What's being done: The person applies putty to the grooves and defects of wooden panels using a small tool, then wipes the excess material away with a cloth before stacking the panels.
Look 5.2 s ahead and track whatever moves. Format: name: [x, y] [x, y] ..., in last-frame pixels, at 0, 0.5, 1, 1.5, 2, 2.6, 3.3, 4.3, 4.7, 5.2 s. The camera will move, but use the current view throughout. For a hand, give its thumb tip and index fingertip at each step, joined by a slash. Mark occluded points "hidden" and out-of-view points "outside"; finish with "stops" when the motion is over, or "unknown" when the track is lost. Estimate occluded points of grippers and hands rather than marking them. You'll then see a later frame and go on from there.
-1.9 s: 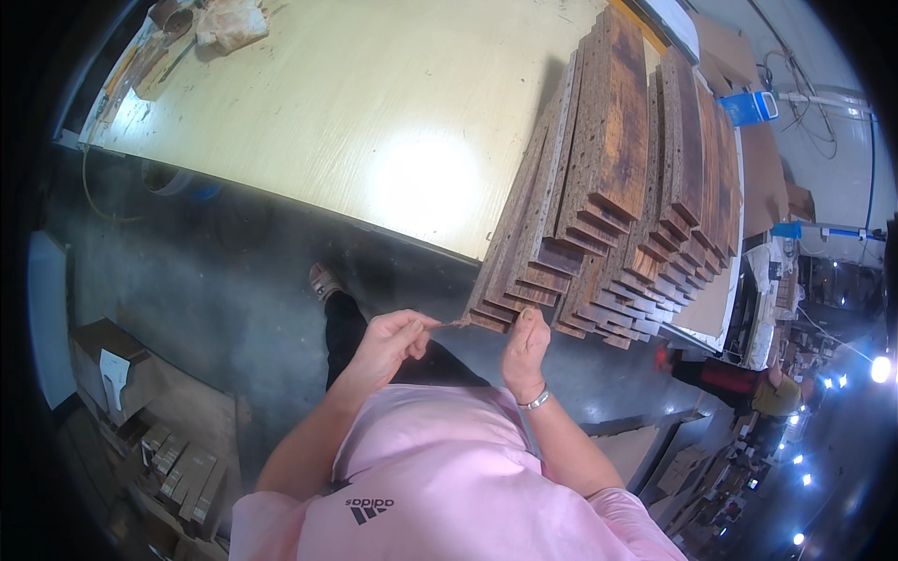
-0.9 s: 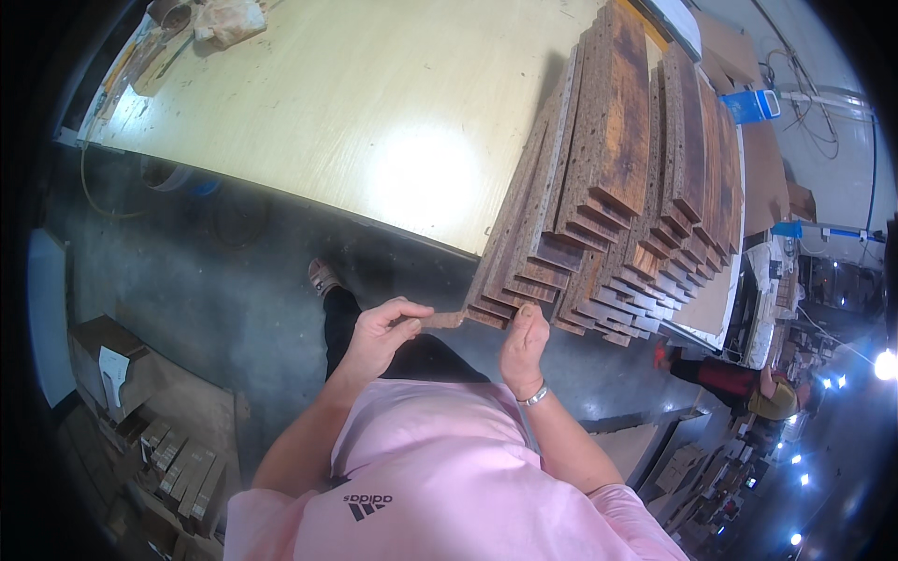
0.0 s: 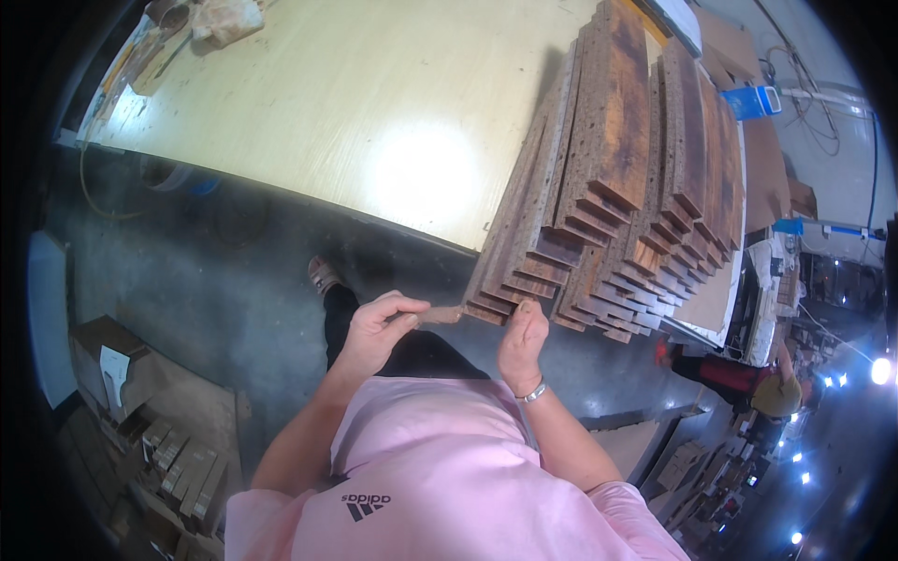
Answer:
small flat putty scraper: [438, 316] [435, 312] [437, 310] [435, 310] [435, 317] [340, 260] [156, 42] [152, 63] stops
stained crumpled cloth: [226, 21] [226, 21] [226, 21] [226, 21] [226, 21] [226, 21] [226, 21] [256, 46] [401, 268] [415, 319]
left hand: [415, 320]/[425, 308] [409, 308]/[421, 316] [411, 306]/[424, 315] [408, 306]/[421, 318] [408, 313]/[421, 324] [323, 286]/[335, 277] [148, 59]/[150, 56] [253, 35]/[267, 18] [414, 304]/[424, 283] [453, 303]/[443, 298]
right hand: [522, 300]/[513, 320] [525, 300]/[515, 320] [522, 300]/[512, 321] [522, 300]/[513, 320] [522, 301]/[511, 320] [517, 292]/[502, 299] [541, 322]/[528, 314] [532, 306]/[503, 302] [510, 302]/[490, 311] [507, 292]/[491, 307]

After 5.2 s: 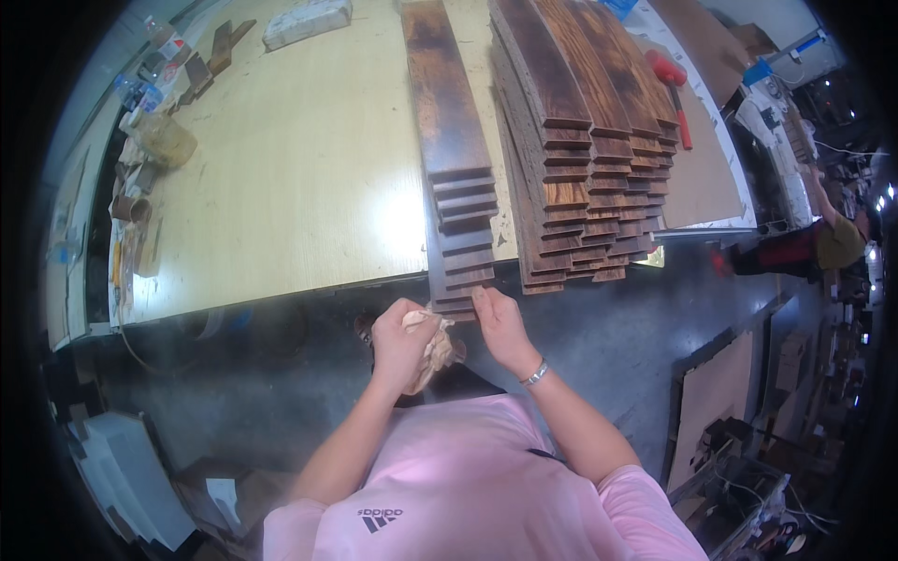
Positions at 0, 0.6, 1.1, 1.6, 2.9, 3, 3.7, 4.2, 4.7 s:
stained crumpled cloth: [431, 346] [398, 354] [208, 286] [204, 276] stops
stack of dark wooden panels: [452, 147] [452, 147] [452, 147] [453, 124] [370, 168] [360, 172] [356, 175] [341, 172] [303, 157]
left hand: [436, 320]/[428, 320] [398, 325]/[391, 325] [204, 273]/[186, 258] [481, 134]/[448, 105] [333, 186]/[330, 182] [326, 195]/[334, 196] [329, 178]/[311, 147] [324, 173]/[305, 152] [288, 165]/[279, 144]
right hand: [476, 290]/[477, 308] [471, 292]/[469, 304] [474, 292]/[466, 278] [506, 235]/[483, 235] [395, 223]/[418, 199] [378, 224]/[394, 205] [405, 209]/[408, 207] [362, 202]/[399, 180] [349, 160]/[363, 155]

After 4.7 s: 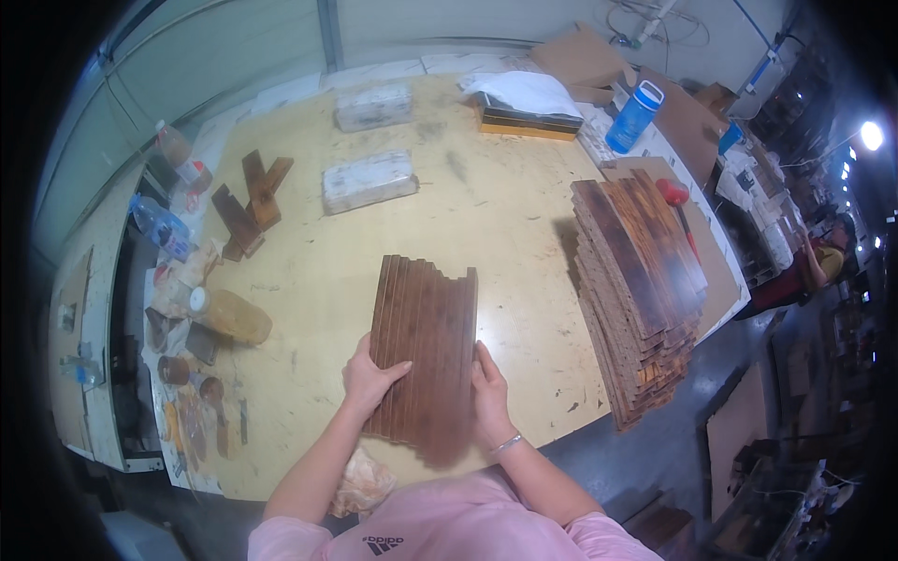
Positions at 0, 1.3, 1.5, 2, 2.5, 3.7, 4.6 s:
stack of dark wooden panels: [424, 358] [379, 345] [357, 349] [334, 351] stops
stack of dark wooden panels: [612, 292] [612, 292] [612, 292] [612, 292] [612, 292] [606, 309] [601, 333]
left hand: [407, 364]/[381, 335] [347, 340]/[381, 343] [343, 343]/[357, 340] [218, 321]/[232, 284] [527, 167]/[506, 156] [582, 259]/[541, 246] [589, 350]/[582, 346]
right hand: [476, 362]/[473, 347] [396, 337]/[378, 339] [370, 341]/[345, 346] [570, 407]/[584, 401] [611, 409]/[606, 410] [606, 421]/[595, 416] [618, 407]/[597, 403]

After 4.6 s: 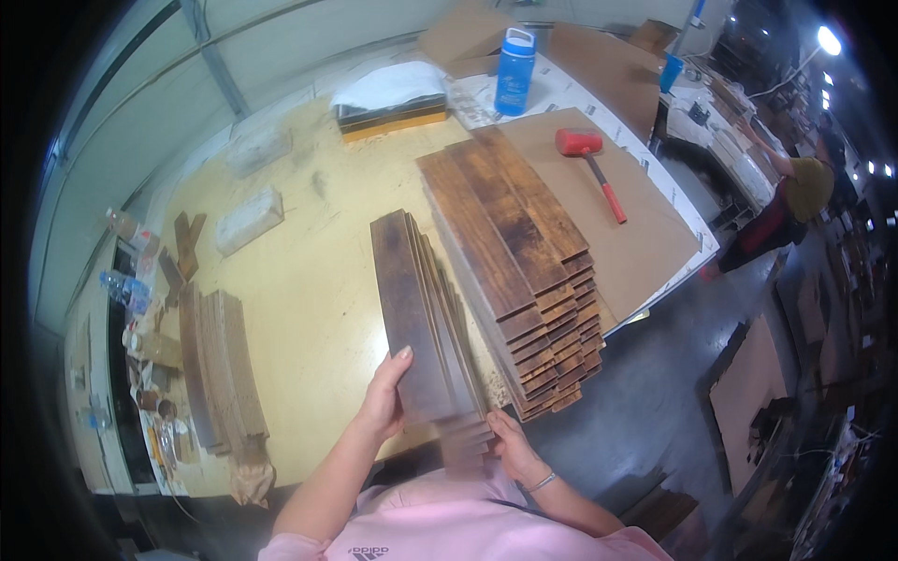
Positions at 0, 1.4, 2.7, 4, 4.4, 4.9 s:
stack of dark wooden panels: [425, 330] [361, 362] [284, 369] [271, 370] [275, 374] [268, 374]
left hand: [405, 351]/[422, 345] [337, 384]/[328, 352] [292, 406]/[290, 395] [286, 381]/[304, 369] [268, 377]/[286, 369] [279, 375]/[280, 361]
right hand: [488, 413]/[483, 405] [407, 390]/[409, 374] [335, 369]/[334, 362] [285, 380]/[294, 332] [321, 341]/[340, 318] [308, 372]/[322, 342]

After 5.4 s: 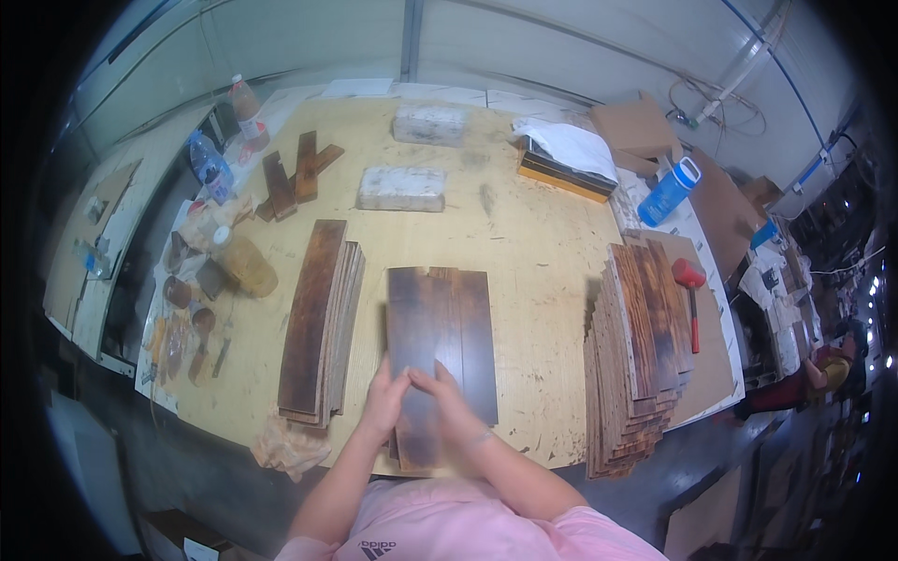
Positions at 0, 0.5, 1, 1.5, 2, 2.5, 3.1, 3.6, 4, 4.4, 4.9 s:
stack of dark wooden panels: [417, 365] [533, 386] [551, 407] [550, 403] [555, 404] [493, 358] [463, 344] stops
single dark wooden panel: hidden [412, 347] [405, 352] [400, 348] [441, 346] hidden hidden hidden hidden hidden hidden
pair of brown wooden panels: [476, 346] [476, 346] [476, 346] [476, 346] [476, 346] [476, 346] [476, 345] [478, 341] [478, 341] [486, 336] [502, 326]
left hand: [407, 368]/[411, 349] [429, 376]/[411, 344] [414, 411]/[392, 369] [402, 405]/[378, 372] [448, 389]/[419, 360] [441, 356]/[442, 345] [427, 336]/[421, 324] [382, 379]/[383, 371] [386, 398]/[385, 388] [386, 401]/[388, 393] [391, 402]/[392, 398]
right hand: [417, 372]/[423, 357] [540, 400]/[529, 386] [547, 417]/[535, 400] [542, 404]/[528, 394] [541, 409]/[527, 391] [455, 358]/[448, 339] [470, 373]/[492, 346] [460, 419]/[473, 369] [462, 426]/[460, 377] [480, 416]/[476, 377] [498, 380]/[516, 342]

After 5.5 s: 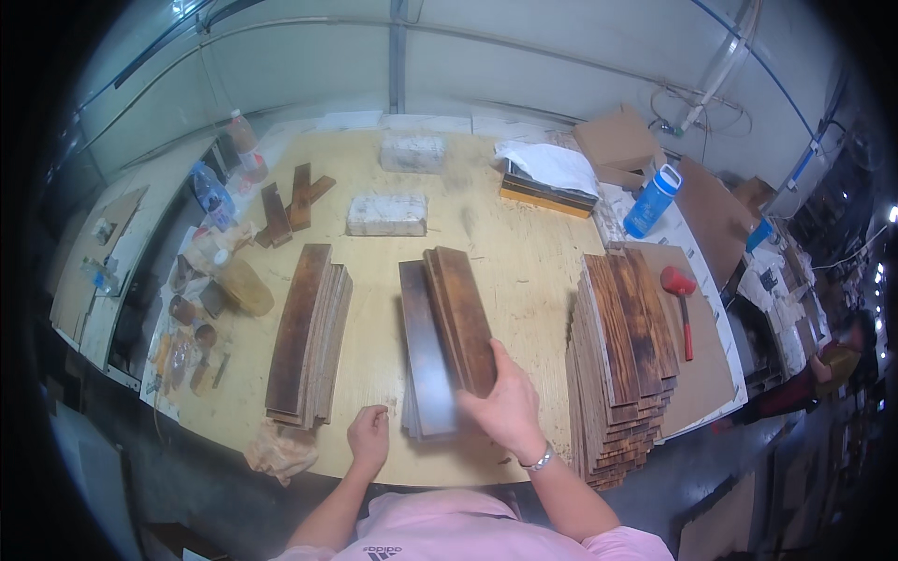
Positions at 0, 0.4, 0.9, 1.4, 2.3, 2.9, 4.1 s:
stack of dark wooden panels: [425, 351] [425, 351] [424, 344] [423, 346] [421, 350] [395, 352] [422, 374]
left hand: [383, 415]/[384, 411] [390, 390]/[395, 384] [401, 404]/[400, 376] [304, 457]/[283, 430] [398, 365]/[424, 368] [361, 342]/[389, 347] [606, 376]/[574, 352]
right hand: [467, 392]/[501, 343] [473, 344]/[480, 335] [450, 356]/[435, 359] [453, 356]/[433, 362] [431, 359]/[409, 360] [394, 337]/[377, 338] [584, 477]/[574, 474]

